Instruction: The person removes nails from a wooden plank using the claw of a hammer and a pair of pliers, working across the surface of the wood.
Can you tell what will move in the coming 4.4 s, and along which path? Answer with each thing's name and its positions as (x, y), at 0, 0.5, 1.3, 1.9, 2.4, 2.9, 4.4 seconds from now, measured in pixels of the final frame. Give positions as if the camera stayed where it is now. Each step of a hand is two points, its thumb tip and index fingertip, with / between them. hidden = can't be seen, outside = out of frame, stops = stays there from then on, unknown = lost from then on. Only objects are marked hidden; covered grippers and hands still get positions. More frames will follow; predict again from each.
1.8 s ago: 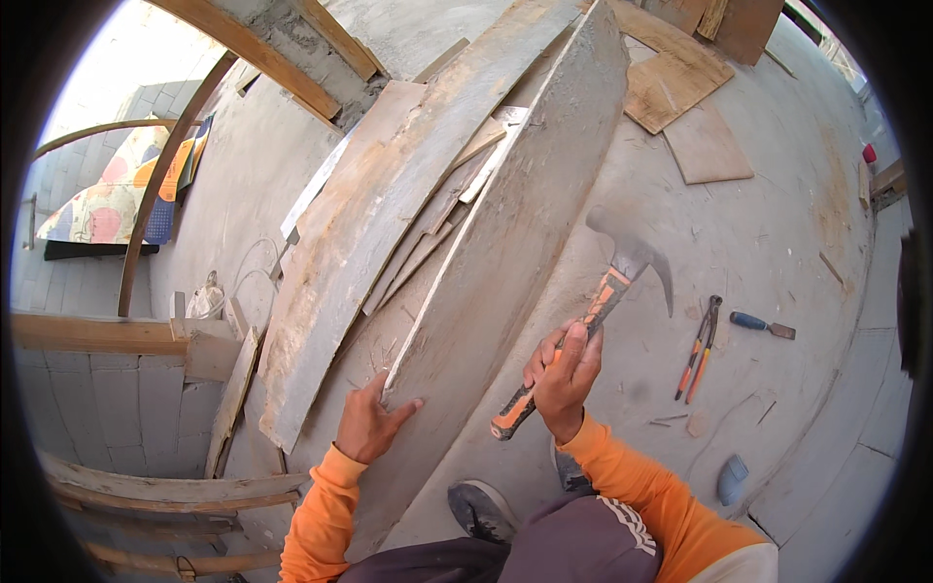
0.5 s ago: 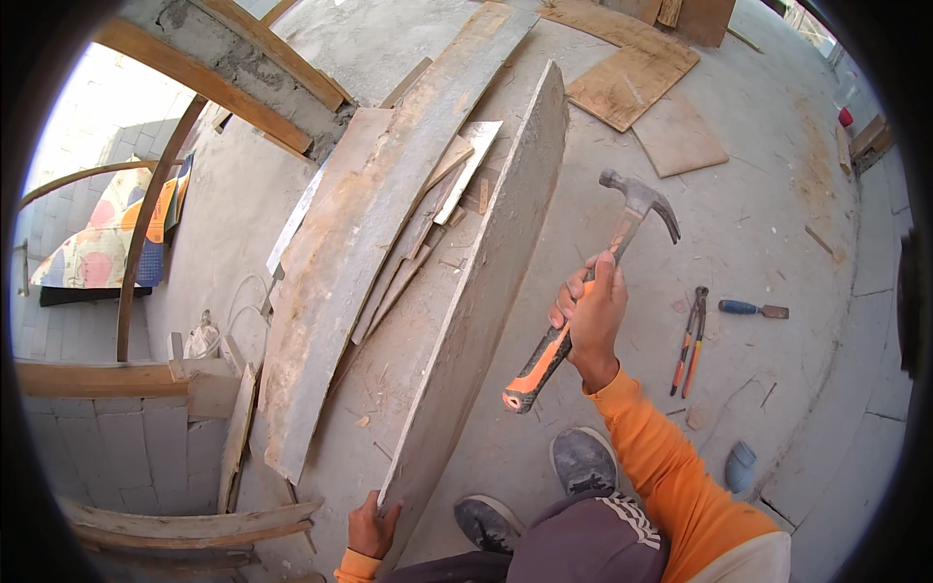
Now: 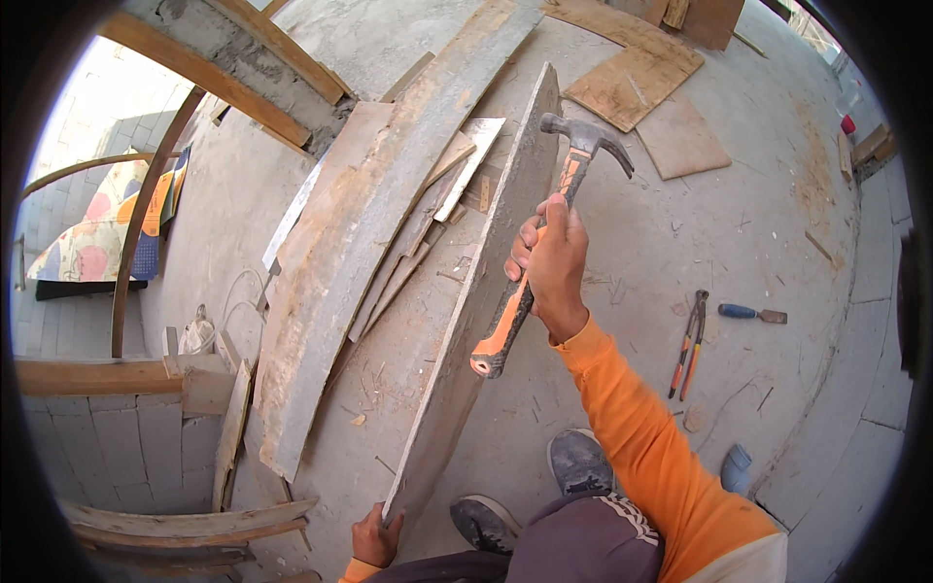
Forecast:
claw hammer with orange and black handle: (548, 230) (566, 254) (623, 162) (598, 182) (565, 144) (603, 150) (625, 355)
long weathered plywood plank: (475, 299) (487, 302) (479, 299) (479, 293) (483, 299) (488, 293) (471, 424)
left hand: (404, 516)/(390, 507) (402, 516)/(388, 508) (391, 506)/(362, 491) (384, 501)/(356, 498) (388, 506)/(360, 506) (390, 502)/(362, 502) (427, 563)/(419, 541)
right hand: (566, 204)/(551, 220) (576, 213)/(557, 228) (626, 189)/(635, 183) (593, 164)/(591, 146) (587, 151)/(589, 143) (588, 148)/(596, 140) (551, 188)/(572, 181)

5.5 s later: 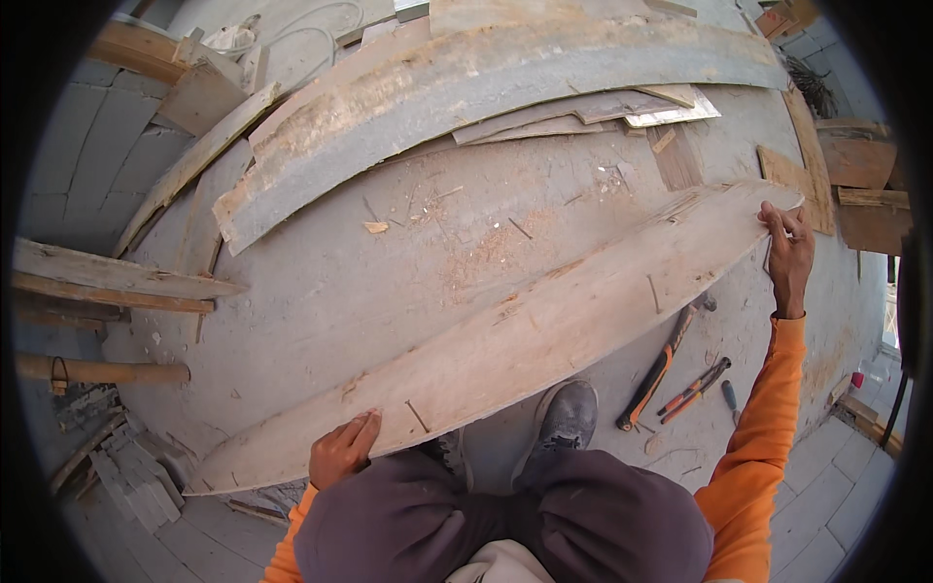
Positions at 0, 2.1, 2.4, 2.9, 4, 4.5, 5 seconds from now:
claw hammer with orange and black handle: (666, 359) (666, 359) (666, 359) (668, 360) (734, 293) (698, 276) (643, 307)
long weathered plywood plank: (518, 347) (414, 296) (463, 273) (472, 285) (494, 262) stops
left hand: (368, 440)/(377, 414) (318, 407)/(317, 385) (336, 393)/(339, 372) (328, 407)/(335, 387) (343, 383)/(345, 353) (442, 347)/(447, 289) (446, 347)/(452, 288)
right hand: (768, 204)/(767, 210) (736, 215)/(727, 206) (703, 243)/(708, 233) (666, 347)/(681, 351) (743, 260)/(745, 257) (722, 241)/(725, 248) (624, 283)/(640, 272)

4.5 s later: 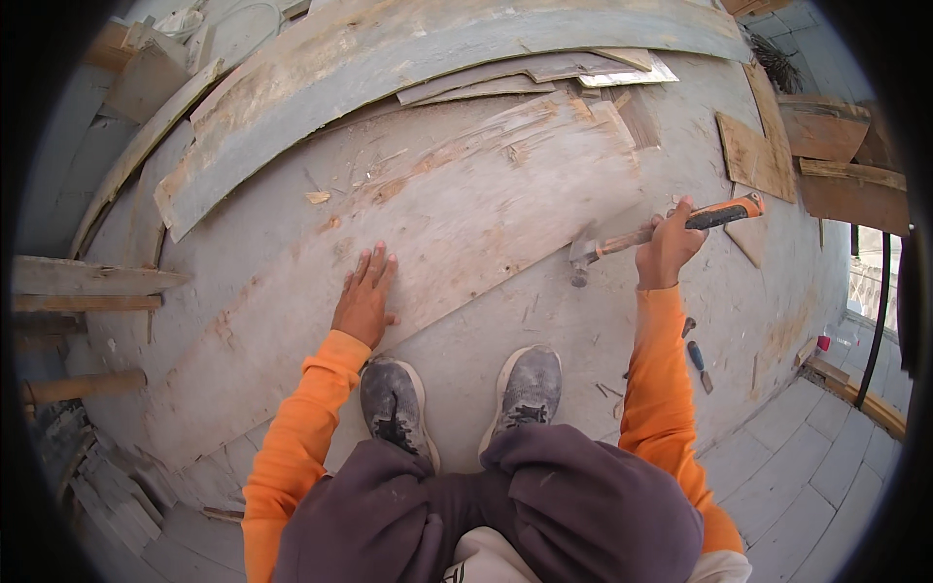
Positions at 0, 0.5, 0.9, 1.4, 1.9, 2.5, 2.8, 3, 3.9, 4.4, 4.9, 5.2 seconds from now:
claw hammer with orange and black handle: (663, 233) (603, 257) (495, 270) (397, 380) (433, 389) (425, 366) (413, 355) (409, 355) (403, 350) (464, 299) (417, 336) (359, 346)
thin rusty nail: (509, 268) (509, 268) hidden hidden hidden hidden hidden hidden hidden hidden (547, 297) (481, 286)
thin rusty nail: hidden hidden hidden (540, 353) (499, 361) (532, 305) hidden hidden hidden hidden hidden hidden
left hand: (395, 320)/(396, 258) (399, 321)/(401, 257) (457, 335)/(437, 246) (344, 369)/(349, 390) (407, 399)/(392, 412) (413, 367)/(406, 380) (401, 349)/(394, 367) (397, 350)/(388, 366) (394, 339)/(381, 361) (478, 290)/(464, 308) (393, 351)/(388, 363) (297, 387)/(302, 396)
right hand: (686, 200)/(689, 208) (586, 238)/(602, 226) (495, 257)/(516, 242) (535, 303)/(534, 293) (507, 362)/(494, 357) (541, 306)/(545, 307) (532, 312)/(536, 316) (529, 314)/(532, 318) (574, 349)/(578, 346) (567, 344)/(571, 343) (581, 340)/(591, 324) (505, 306)/(505, 287)

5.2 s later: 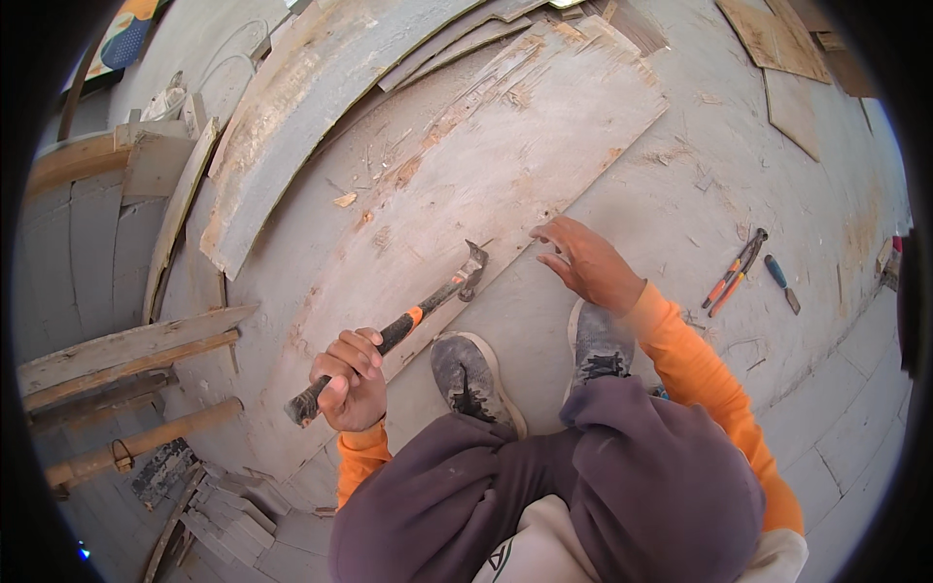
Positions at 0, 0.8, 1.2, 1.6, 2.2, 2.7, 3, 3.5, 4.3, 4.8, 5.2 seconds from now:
claw hammer with orange and black handle: (397, 329) (323, 402) (319, 413) (299, 425) (348, 410) (342, 409) (348, 415) (314, 415) (393, 383) (416, 372) (437, 367)
thin rusty nail: (485, 243) (408, 367) (480, 372) (674, 338) hidden hidden hidden hidden hidden hidden hidden
thin rusty nail: hidden hidden hidden hidden hidden hidden hidden (363, 346) (524, 341) (550, 332) (561, 343)
left hand: (340, 380)/(350, 387) (299, 397)/(312, 416) (321, 393)/(326, 419) (301, 407)/(303, 427) (358, 396)/(361, 413) (355, 396)/(354, 413) (366, 402)/(362, 417) (263, 456)/(276, 440) (317, 416)/(328, 417) (328, 406)/(336, 409) (353, 393)/(357, 396)
right hand: (545, 256)/(540, 236) (505, 344)/(475, 319) (498, 378)/(489, 374) (677, 342)/(677, 325) (382, 179)/(388, 175) (366, 185)/(373, 181) (519, 223)/(523, 218) (697, 333)/(697, 327) (551, 351)/(539, 337) (637, 343)/(632, 338) (587, 353)/(579, 328)

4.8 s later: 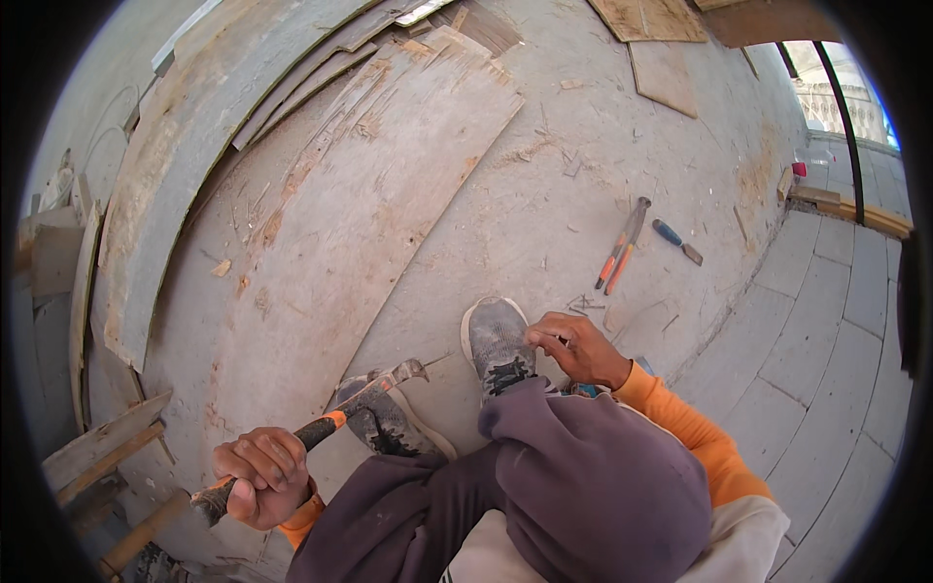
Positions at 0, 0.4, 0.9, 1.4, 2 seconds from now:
claw hammer with orange and black handle: (318, 430) (334, 422) (325, 425) (373, 375) (577, 304)
long weathered plywood plank: (350, 236) (350, 236) (350, 236) (350, 236) (338, 268)
thin rusty nail: (436, 360) (458, 364) (555, 326) hidden hidden
left hand: (248, 482)/(257, 483) (264, 466)/(270, 467) (269, 460)/(276, 464) (263, 381)/(291, 400) (257, 397)/(233, 388)
right hand: (536, 344)/(530, 340) (485, 367)/(472, 345) (554, 343)/(551, 342) (419, 401)/(388, 336) (577, 314)/(586, 300)

